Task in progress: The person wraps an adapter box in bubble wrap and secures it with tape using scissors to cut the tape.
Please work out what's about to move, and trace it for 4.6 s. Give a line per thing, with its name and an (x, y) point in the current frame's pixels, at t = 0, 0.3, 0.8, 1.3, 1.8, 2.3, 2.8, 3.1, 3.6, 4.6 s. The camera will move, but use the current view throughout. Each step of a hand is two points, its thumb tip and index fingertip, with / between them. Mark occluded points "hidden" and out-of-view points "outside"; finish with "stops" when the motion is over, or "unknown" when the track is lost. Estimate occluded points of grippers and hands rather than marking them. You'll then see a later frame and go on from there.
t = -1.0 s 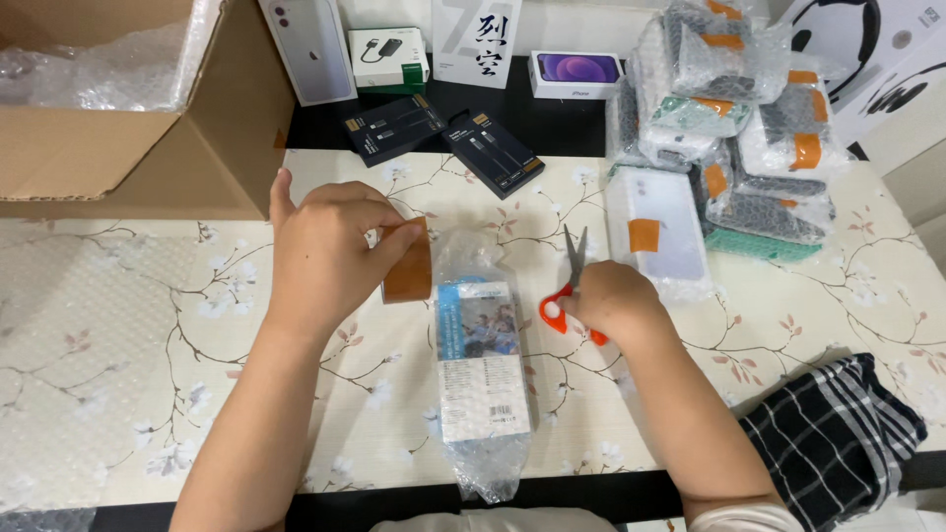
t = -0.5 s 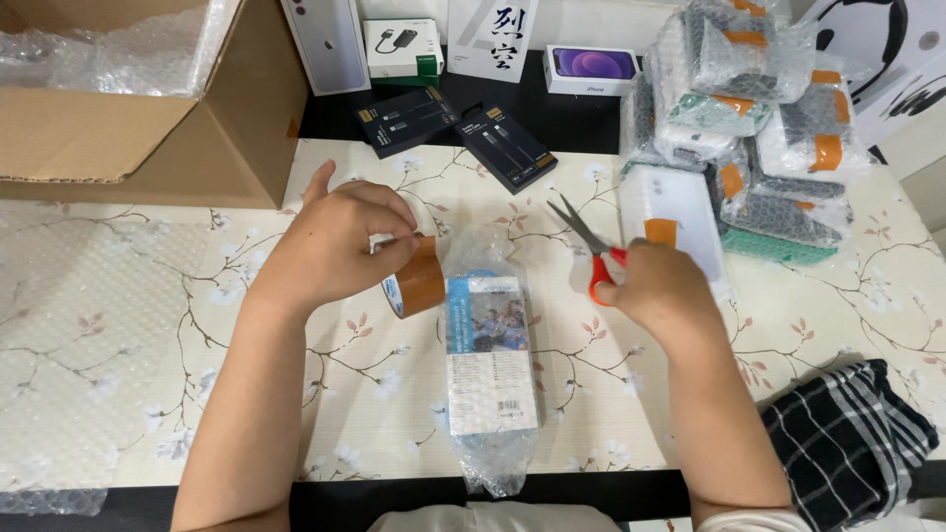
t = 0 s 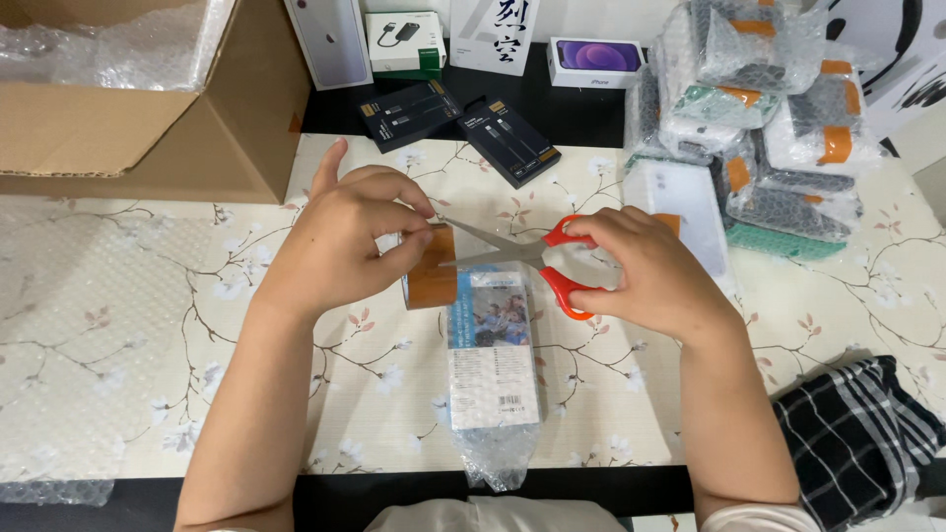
brown tape roll: (430, 276) (447, 296) (458, 306) (455, 313) (459, 315) (452, 293) (344, 257) (291, 240) (323, 244) (323, 244)
red-handled scissors: (535, 256) (530, 260) (537, 266) (529, 275) (530, 273) (536, 257) (574, 254) stops
small piece of brown tape: hidden hidden hidden hidden hidden (406, 168) (347, 151) (342, 137) (433, 211) (432, 205)
left hand: (424, 233)/(422, 253) (440, 245)/(461, 256) (451, 256)/(457, 267) (456, 263)/(452, 278) (459, 268)/(460, 278) (467, 287)/(402, 162) (355, 238)/(338, 160) (346, 246)/(332, 152) (469, 256)/(428, 216) (481, 263)/(431, 210)
right hand: (574, 295)/(564, 242) (564, 294)/(558, 250) (578, 297)/(560, 250) (566, 309)/(549, 256) (567, 301)/(557, 266) (563, 289)/(558, 279) (574, 282)/(591, 268) (571, 284)/(583, 284) (497, 270)/(501, 262) (501, 276)/(495, 250)

